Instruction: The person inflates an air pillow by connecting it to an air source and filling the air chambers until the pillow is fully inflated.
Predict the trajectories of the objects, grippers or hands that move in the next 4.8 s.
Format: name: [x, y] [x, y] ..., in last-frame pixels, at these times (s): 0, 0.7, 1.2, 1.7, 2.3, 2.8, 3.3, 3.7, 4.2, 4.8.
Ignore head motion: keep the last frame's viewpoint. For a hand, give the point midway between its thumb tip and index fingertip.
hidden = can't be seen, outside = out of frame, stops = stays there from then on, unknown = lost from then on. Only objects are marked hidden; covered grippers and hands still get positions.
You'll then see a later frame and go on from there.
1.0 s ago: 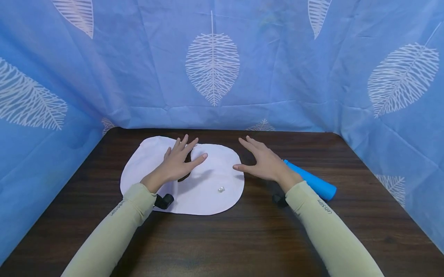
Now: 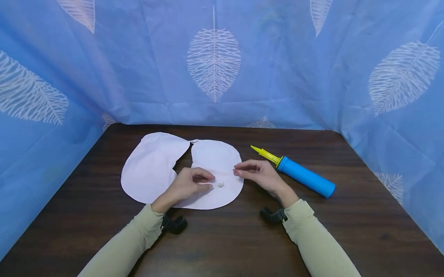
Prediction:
right hand: [241, 170] [240, 172] [239, 174] [239, 174] [239, 175] [239, 176] [233, 178] stops

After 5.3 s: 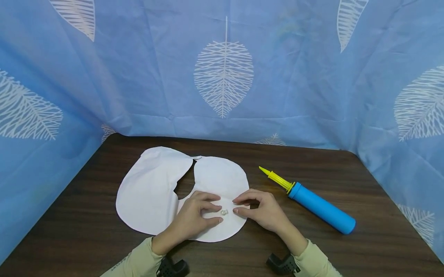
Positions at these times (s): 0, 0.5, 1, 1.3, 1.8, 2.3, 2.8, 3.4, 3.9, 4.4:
right hand: [238, 206] [228, 211] [227, 212] [228, 212] [229, 211] [235, 207] [237, 208] [241, 205] [271, 184] [300, 179]

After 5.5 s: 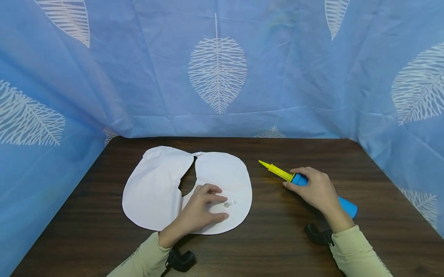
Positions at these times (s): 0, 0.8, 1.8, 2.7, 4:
blue and yellow hand pump: [314, 190] [314, 191] [305, 191] [292, 195] [285, 197]
left hand: [232, 208] [233, 207] [226, 200] [228, 192] [228, 192]
right hand: [293, 177] [292, 177] [284, 184] [272, 192] [263, 195]

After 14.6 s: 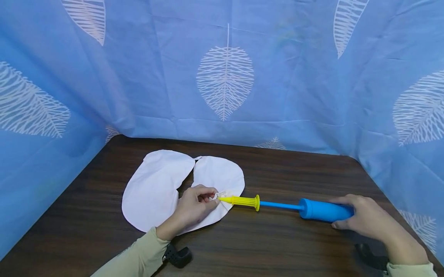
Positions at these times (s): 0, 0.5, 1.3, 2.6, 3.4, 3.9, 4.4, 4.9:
blue and yellow hand pump: [312, 209] [306, 209] [277, 205] [310, 205] [277, 200] [287, 201] [303, 201] [306, 200]
right hand: [336, 212] [330, 213] [298, 207] [343, 207] [300, 201] [314, 202] [337, 201] [340, 201]

